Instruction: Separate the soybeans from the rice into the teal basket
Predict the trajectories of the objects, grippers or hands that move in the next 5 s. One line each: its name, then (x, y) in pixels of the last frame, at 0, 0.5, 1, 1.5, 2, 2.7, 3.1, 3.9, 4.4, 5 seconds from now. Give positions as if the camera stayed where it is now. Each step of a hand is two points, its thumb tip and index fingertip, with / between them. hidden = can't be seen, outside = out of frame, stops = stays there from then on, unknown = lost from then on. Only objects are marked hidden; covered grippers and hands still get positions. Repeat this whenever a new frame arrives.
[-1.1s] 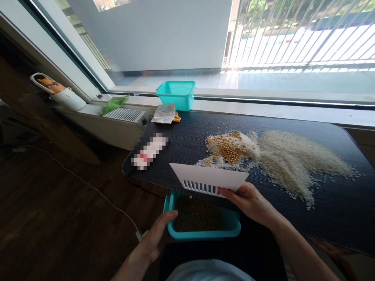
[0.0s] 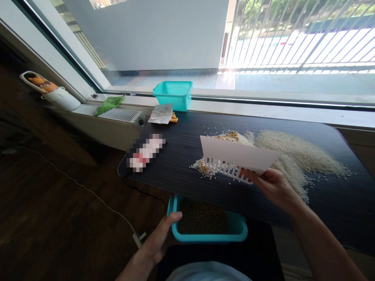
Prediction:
white slotted plastic scraper: (237, 158) (232, 162) (242, 166) (241, 165) (236, 167) (229, 171) (236, 179) (243, 176) (238, 167) (220, 174)
teal basket with soybeans: (207, 219) (207, 219) (207, 218) (206, 218) (205, 218) (205, 218) (205, 217) (203, 216) stops
right hand: (245, 173)/(242, 176) (240, 174)/(238, 178) (250, 181)/(247, 183) (248, 181)/(246, 184) (243, 183)/(242, 186) (239, 186)/(237, 189) (247, 195)/(243, 195) (242, 195)/(238, 192) (239, 185)/(235, 183) (227, 190)/(223, 190)

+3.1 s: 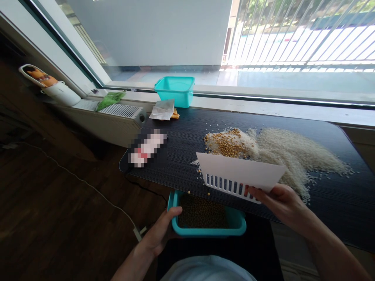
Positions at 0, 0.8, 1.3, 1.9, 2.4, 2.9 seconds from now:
white slotted plastic scraper: (238, 176) (245, 173) (240, 165) (222, 170) (205, 162) (220, 145)
teal basket with soybeans: (206, 213) (204, 212) (203, 212) (201, 211) (197, 211) (172, 221)
left hand: (180, 206)/(184, 203) (178, 206)/(183, 204) (177, 206)/(182, 205) (175, 205)/(181, 204) (171, 208)/(178, 205) (143, 224)/(153, 220)
right hand: (249, 192)/(244, 192) (244, 191)/(239, 189) (240, 182)/(236, 180) (229, 186)/(225, 187) (215, 179)/(212, 180) (222, 159)/(222, 162)

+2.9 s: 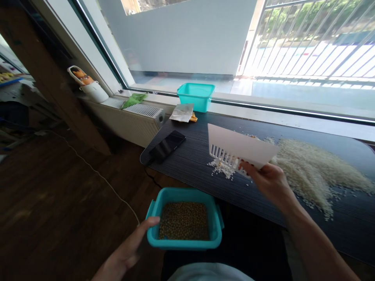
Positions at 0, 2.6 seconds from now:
white slotted plastic scraper: (239, 150) (326, 178)
teal basket with soybeans: (185, 219) (212, 113)
left hand: (159, 216)/(165, 215) (211, 160)/(215, 161)
right hand: (241, 163)/(240, 166) (321, 196)/(320, 198)

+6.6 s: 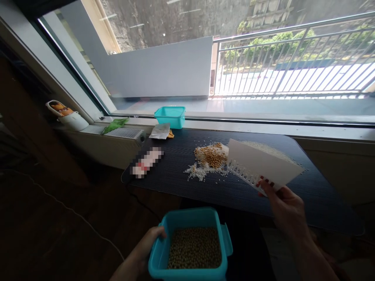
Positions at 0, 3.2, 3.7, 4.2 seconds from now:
white slotted plastic scraper: (260, 165) hidden hidden (273, 168)
left hand: (165, 230)/(163, 236) (222, 129)/(218, 128) stops

